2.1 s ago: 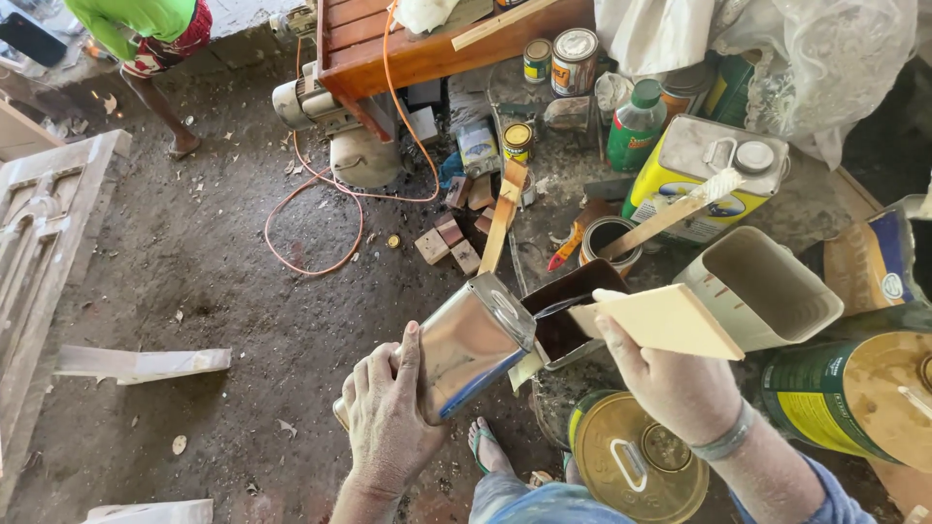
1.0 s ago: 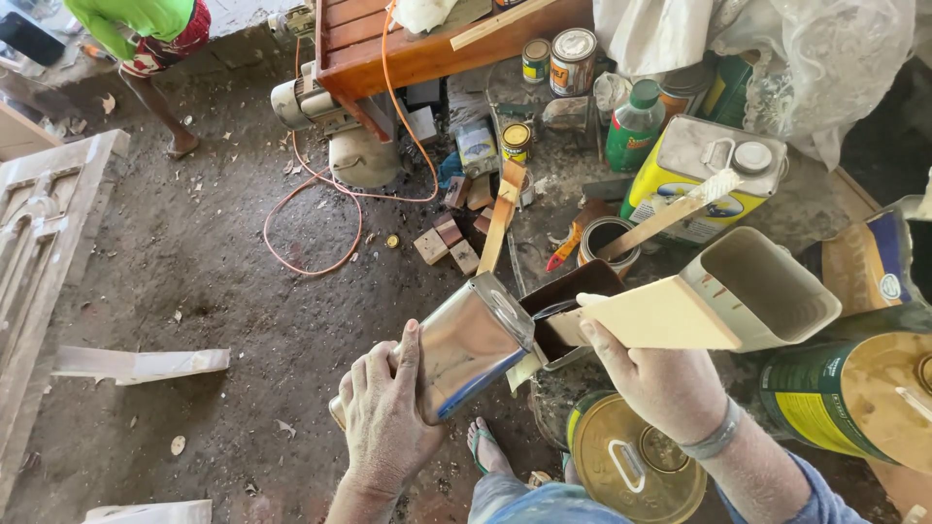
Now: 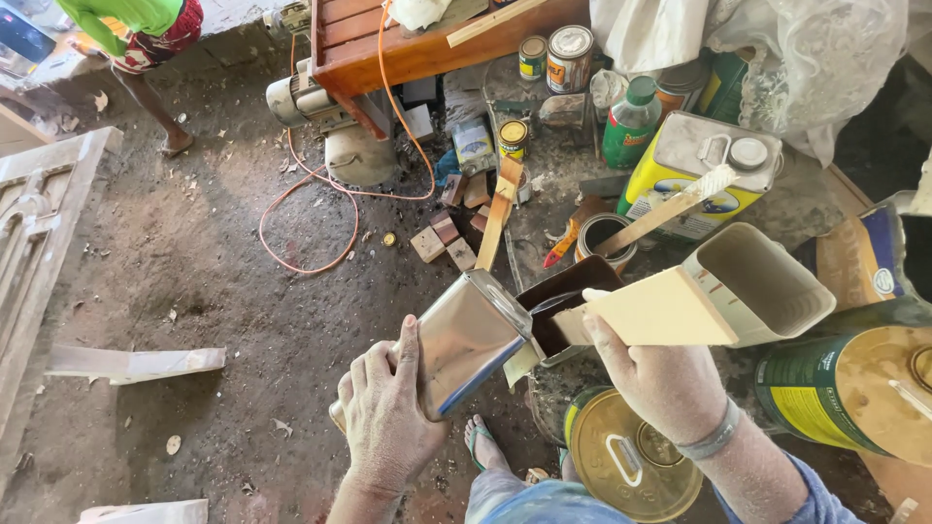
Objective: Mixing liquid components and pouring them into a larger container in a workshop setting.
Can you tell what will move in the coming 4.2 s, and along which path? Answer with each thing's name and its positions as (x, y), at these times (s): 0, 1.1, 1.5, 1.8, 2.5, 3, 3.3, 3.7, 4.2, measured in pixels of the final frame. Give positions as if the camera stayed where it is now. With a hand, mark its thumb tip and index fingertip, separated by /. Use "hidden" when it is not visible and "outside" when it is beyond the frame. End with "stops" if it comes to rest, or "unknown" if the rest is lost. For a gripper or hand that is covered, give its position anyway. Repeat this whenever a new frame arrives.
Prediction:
long wide wooden stirring stick: (629, 314) (617, 316) (678, 283) (651, 301) (685, 279) (619, 314) (670, 295) (663, 303) (679, 286)
left hand: (424, 395)/(403, 314) (443, 416)/(409, 312) (436, 411)/(410, 313) (432, 406)/(409, 308) (436, 410)/(410, 305) (428, 405)/(411, 303) (425, 403)/(412, 301) (425, 405)/(413, 301) (426, 414)/(412, 302)
right hand: (596, 319)/(595, 297) (583, 322)/(580, 300) (644, 291)/(645, 271) (621, 300)/(622, 281) (658, 282)/(658, 260) (593, 318)/(590, 297) (635, 302)/(634, 281) (636, 299)/(634, 282) (642, 293)/(640, 280)

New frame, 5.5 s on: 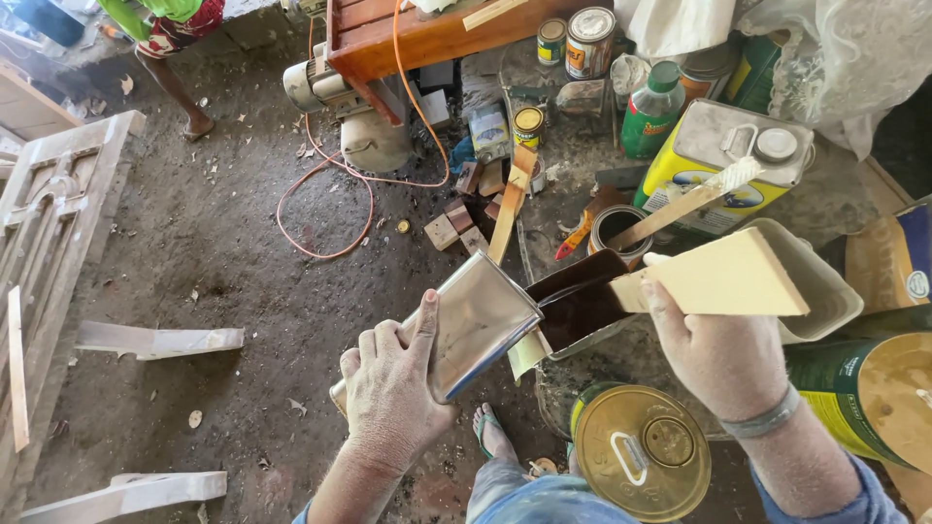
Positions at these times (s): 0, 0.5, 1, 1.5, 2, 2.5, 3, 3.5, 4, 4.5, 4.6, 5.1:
shiny rectangular metal can: (444, 336) (442, 335) (443, 334) (442, 334) (442, 331) (442, 328) (445, 325) (457, 321) (451, 320) (453, 322) (455, 323) (440, 330)
long wide wooden stirring stick: (679, 284) (649, 293) (656, 285) (663, 284) (673, 277) (646, 287) (667, 280) (660, 275) (646, 278) (666, 277) (682, 267) (631, 286)
left hand: (436, 402)/(424, 288) (435, 401)/(424, 286) (433, 397)/(425, 286) (434, 399)/(425, 282) (431, 402)/(427, 281) (429, 404)/(426, 279) (434, 396)/(430, 276) (446, 386)/(439, 266) (444, 379)/(434, 262) (441, 386)/(431, 267) (442, 388)/(434, 270) (435, 385)/(433, 275)
right hand: (649, 284)/(654, 265) (626, 300)/(622, 278) (629, 290)/(631, 275) (630, 296)/(628, 277) (641, 280)/(643, 261) (617, 297)/(617, 283) (642, 286)/(646, 271) (624, 287)/(624, 265) (627, 277)/(629, 254) (636, 286)/(645, 261) (655, 276)/(664, 254) (619, 292)/(624, 269)

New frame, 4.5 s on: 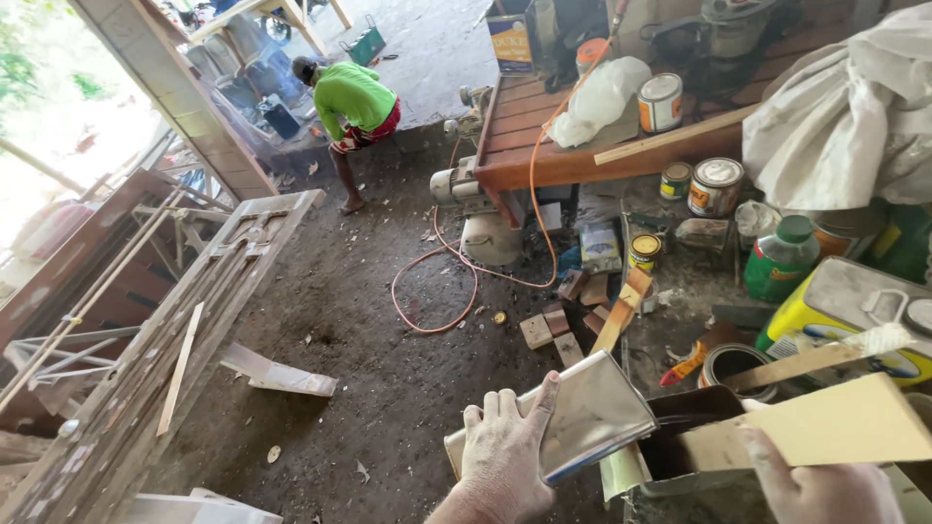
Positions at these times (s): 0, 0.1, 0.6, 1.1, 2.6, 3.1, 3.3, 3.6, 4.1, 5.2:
long wide wooden stirring stick: (779, 437) (796, 430) (742, 436) (777, 440) (792, 454) (818, 457) (842, 450) (790, 459) (821, 445) (816, 438)
left hand: (534, 489)/(543, 372) (535, 491)/(545, 375) (524, 488)/(541, 379) (501, 435)/(528, 387) (530, 499)/(544, 389) stops
right hand: (744, 438)/(755, 415) (766, 433)/(776, 413) (728, 439)/(734, 417) (745, 448)/(740, 428) (760, 450)/(758, 434) (769, 459)/(770, 450) (803, 445)/(806, 426) (761, 452)/(761, 432) (778, 449)/(778, 438) (771, 441)/(771, 430)

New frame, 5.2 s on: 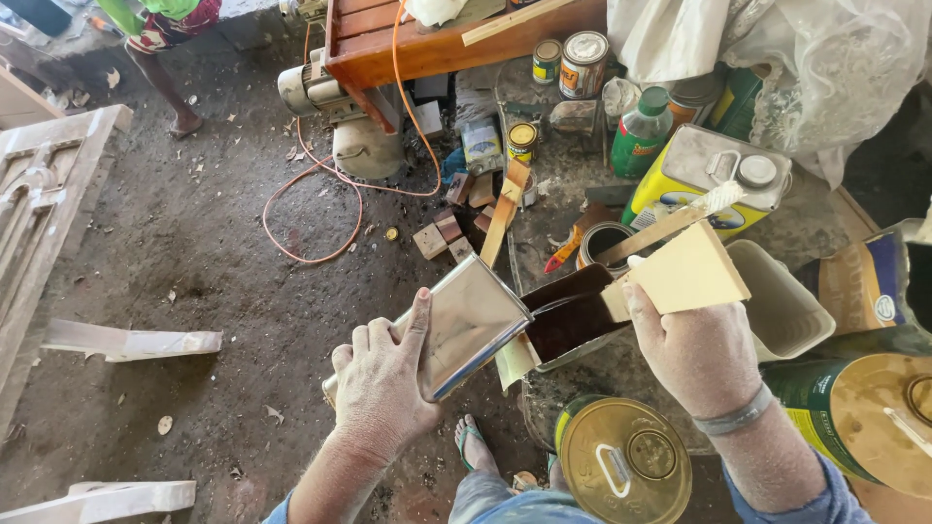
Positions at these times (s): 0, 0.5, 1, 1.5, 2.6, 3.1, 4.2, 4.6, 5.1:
long wide wooden stirring stick: (664, 281) (620, 304) (662, 283) (633, 298) (676, 282) (629, 303) (621, 305) (673, 277) (617, 306)
right hand: (627, 292)/(628, 282) (591, 312)/(585, 289) (630, 286)/(633, 274) (601, 309)/(597, 286) (637, 293)/(638, 283) (602, 306)/(601, 287) (598, 311)/(594, 288) (642, 285)/(645, 276) (592, 311)/(588, 288)

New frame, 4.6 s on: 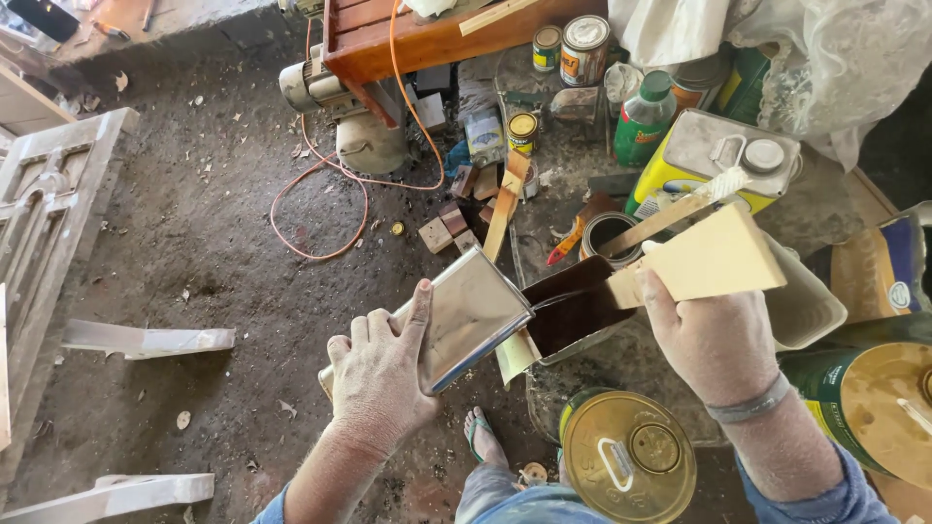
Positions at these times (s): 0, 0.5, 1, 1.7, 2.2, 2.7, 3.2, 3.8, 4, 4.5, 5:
shiny rectangular metal can: (433, 330) (432, 330) (447, 324) (452, 317) (462, 310) (448, 316) (433, 323) stops
long wide wooden stirring stick: (674, 268) (616, 299) (701, 262) (672, 270) (675, 266) (678, 262) (636, 279) (664, 264) (650, 272) (637, 290) (641, 296)
left hand: (420, 391)/(422, 278) (418, 394)/(419, 276) (430, 387)/(423, 271) (437, 384)/(428, 263) (452, 383)/(442, 257) (440, 382)/(442, 269) (419, 378)/(422, 271) stops
right hand: (643, 277)/(646, 268) (591, 304)/(586, 281) (662, 271)/(668, 257) (681, 270)/(677, 266) unknown

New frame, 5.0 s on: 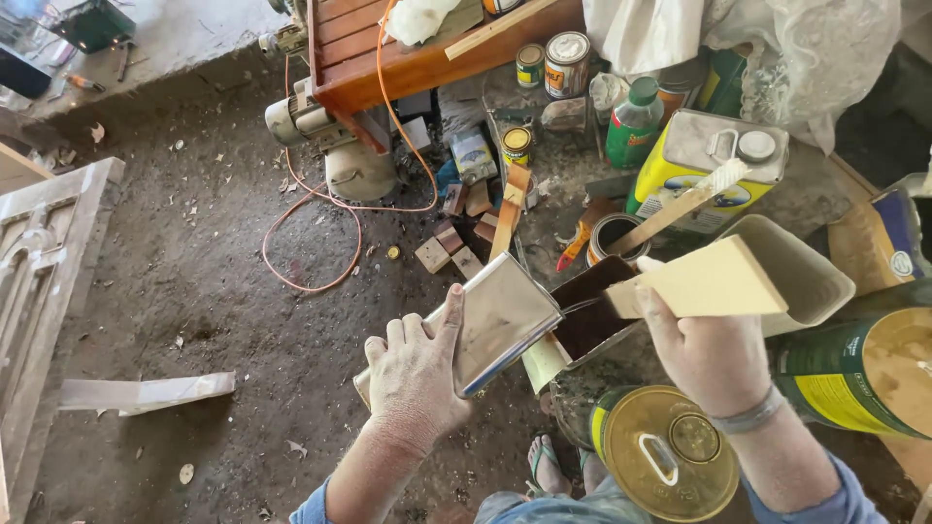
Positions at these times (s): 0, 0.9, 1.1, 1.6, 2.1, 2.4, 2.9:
shiny rectangular metal can: (465, 335) (462, 333) (463, 334) (471, 327) (480, 334) (476, 340) (486, 333)
long wide wooden stirring stick: (676, 287) (685, 271) (659, 294) (673, 276) (748, 250) (766, 273) (793, 269)
left hand: (453, 398)/(451, 282) (450, 399)/(447, 285) (453, 400)/(447, 284) (464, 396)/(452, 275) (463, 402)/(427, 304) (467, 399)/(416, 314) (481, 398)/(414, 329)
right hand: (645, 287)/(647, 267) (655, 284)/(660, 269) (632, 296)/(629, 273) (644, 289)/(653, 270) (732, 250)/(730, 239) (752, 265)/(744, 251) (778, 306)/(768, 294)

